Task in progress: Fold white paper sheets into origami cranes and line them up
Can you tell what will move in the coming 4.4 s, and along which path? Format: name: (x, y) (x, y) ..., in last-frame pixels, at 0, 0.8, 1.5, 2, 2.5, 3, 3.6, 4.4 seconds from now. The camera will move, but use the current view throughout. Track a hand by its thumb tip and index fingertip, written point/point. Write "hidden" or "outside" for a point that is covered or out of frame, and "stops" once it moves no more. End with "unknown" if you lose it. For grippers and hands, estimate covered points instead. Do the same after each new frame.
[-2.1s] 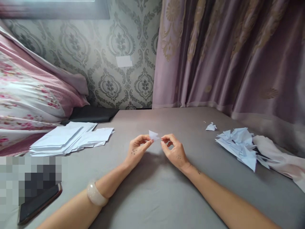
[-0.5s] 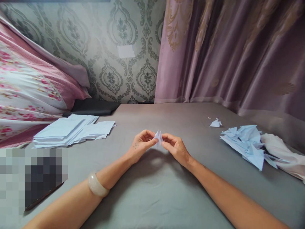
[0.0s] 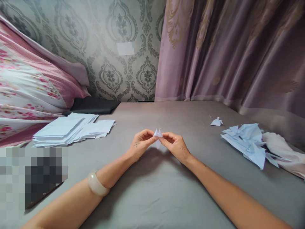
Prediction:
white origami paper crane: (158, 134) (158, 137) (160, 139) (159, 141) (157, 143) stops
left hand: (158, 137)/(156, 137) (161, 140)/(161, 141) (160, 139)/(162, 139) (160, 138)/(162, 141) (158, 137)/(158, 142) (154, 143)/(157, 143) (154, 141)/(155, 144) (155, 141)/(155, 143)
right hand: (159, 138)/(158, 138) (159, 134)/(159, 136) (158, 136)/(156, 136) (158, 134)/(158, 139) (159, 136)/(157, 138) (160, 142)/(158, 143) stops

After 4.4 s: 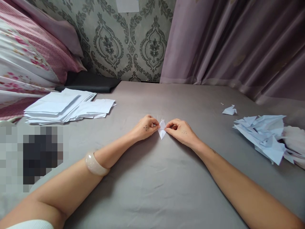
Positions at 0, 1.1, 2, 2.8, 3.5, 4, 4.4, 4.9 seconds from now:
white origami paper crane: (162, 130) (162, 130) (163, 129) (161, 129) (162, 122) (166, 121) (163, 126) (163, 127)
left hand: (160, 126)/(160, 128) (160, 127)/(157, 130) (154, 134)/(160, 134) (161, 128)/(157, 128) (165, 123)/(160, 114) (163, 123)/(162, 123) (160, 130)/(160, 131) (160, 128)/(159, 131)
right hand: (166, 129)/(166, 129) (166, 127)/(168, 133) (168, 132)/(162, 131) (171, 134)/(163, 134) (168, 124)/(171, 123) (168, 125)/(168, 117) (168, 131)/(163, 132) (167, 129)/(166, 133)

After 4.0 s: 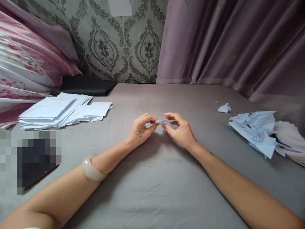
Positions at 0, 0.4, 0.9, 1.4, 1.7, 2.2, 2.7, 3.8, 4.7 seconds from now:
white origami paper crane: (162, 122) (159, 126) (159, 127) (159, 127) (158, 126) (158, 127) (159, 125) (159, 127) (158, 132)
left hand: (159, 123)/(158, 124) (156, 130)/(157, 132) (156, 128)/(155, 132) (157, 128)/(153, 131) (157, 128)/(152, 132) (157, 129)/(153, 132) (154, 130)/(160, 132) (152, 128)/(157, 128) (154, 133)/(158, 130)
right hand: (164, 125)/(164, 117) (164, 131)/(160, 132) (163, 129)/(162, 133) (162, 128)/(164, 132) (162, 128)/(163, 133) (162, 129)/(163, 133) (164, 130)/(159, 132) (171, 131)/(162, 126) (165, 137)/(160, 139)

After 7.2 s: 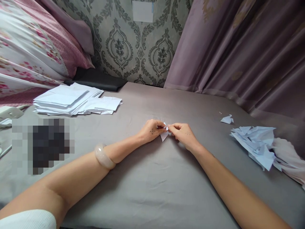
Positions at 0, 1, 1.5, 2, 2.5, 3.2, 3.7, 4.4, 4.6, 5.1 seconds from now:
right hand: (168, 126)/(168, 132) (166, 126)/(169, 129) (167, 127)/(170, 131) (169, 128)/(171, 131) (168, 128)/(171, 131) (170, 128)/(172, 131) (170, 128)/(169, 129) (169, 137)/(172, 137) (178, 129)/(176, 129) (169, 131)/(165, 132)

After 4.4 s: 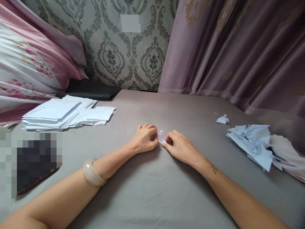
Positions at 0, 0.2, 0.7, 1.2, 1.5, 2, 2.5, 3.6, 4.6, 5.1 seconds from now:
white origami paper crane: (162, 137) (163, 137) (159, 138) (159, 141) (158, 140) (158, 141) (158, 140) (158, 137) (156, 132) (154, 117)
left hand: (157, 139)/(158, 138) (156, 137)/(156, 140) (158, 138)/(159, 135) (159, 136)/(158, 137) (158, 136)/(158, 138) (159, 137)/(160, 137) (160, 136)/(160, 138) (159, 132)/(159, 134) (154, 131)/(152, 133) (151, 116)/(149, 118)
right hand: (164, 144)/(167, 144) (173, 134)/(171, 134) (163, 137)/(160, 138) (165, 137)/(161, 137) (160, 134)/(160, 139) (159, 134)/(164, 140) (159, 136)/(164, 140) (161, 133)/(160, 131) (170, 133)/(166, 130) (170, 136)/(166, 136)

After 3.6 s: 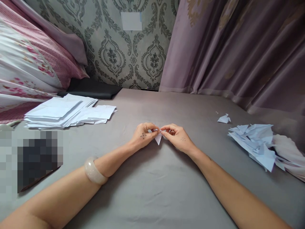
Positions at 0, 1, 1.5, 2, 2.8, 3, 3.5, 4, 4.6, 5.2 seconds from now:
white origami paper crane: (158, 136) (157, 131) (155, 116) (181, 103) (186, 104) (186, 104) (186, 104) (185, 102) (196, 103) (195, 101)
left hand: (159, 131)/(160, 133) (154, 130)/(153, 132) (152, 115)/(150, 117) (178, 102)/(176, 103) (182, 103)/(179, 105) (172, 112)/(167, 116) (153, 130)/(153, 131) (153, 128)/(153, 130) (153, 129)/(154, 130) (144, 127)/(146, 128)
right hand: (162, 132)/(160, 130) (171, 132)/(167, 129) (171, 135)/(167, 135) (170, 138)/(167, 136) (171, 138)/(167, 136) (171, 138)/(167, 135) (181, 114)/(179, 116) (186, 104)/(186, 105) (197, 106)/(199, 107) (153, 133)/(151, 127)

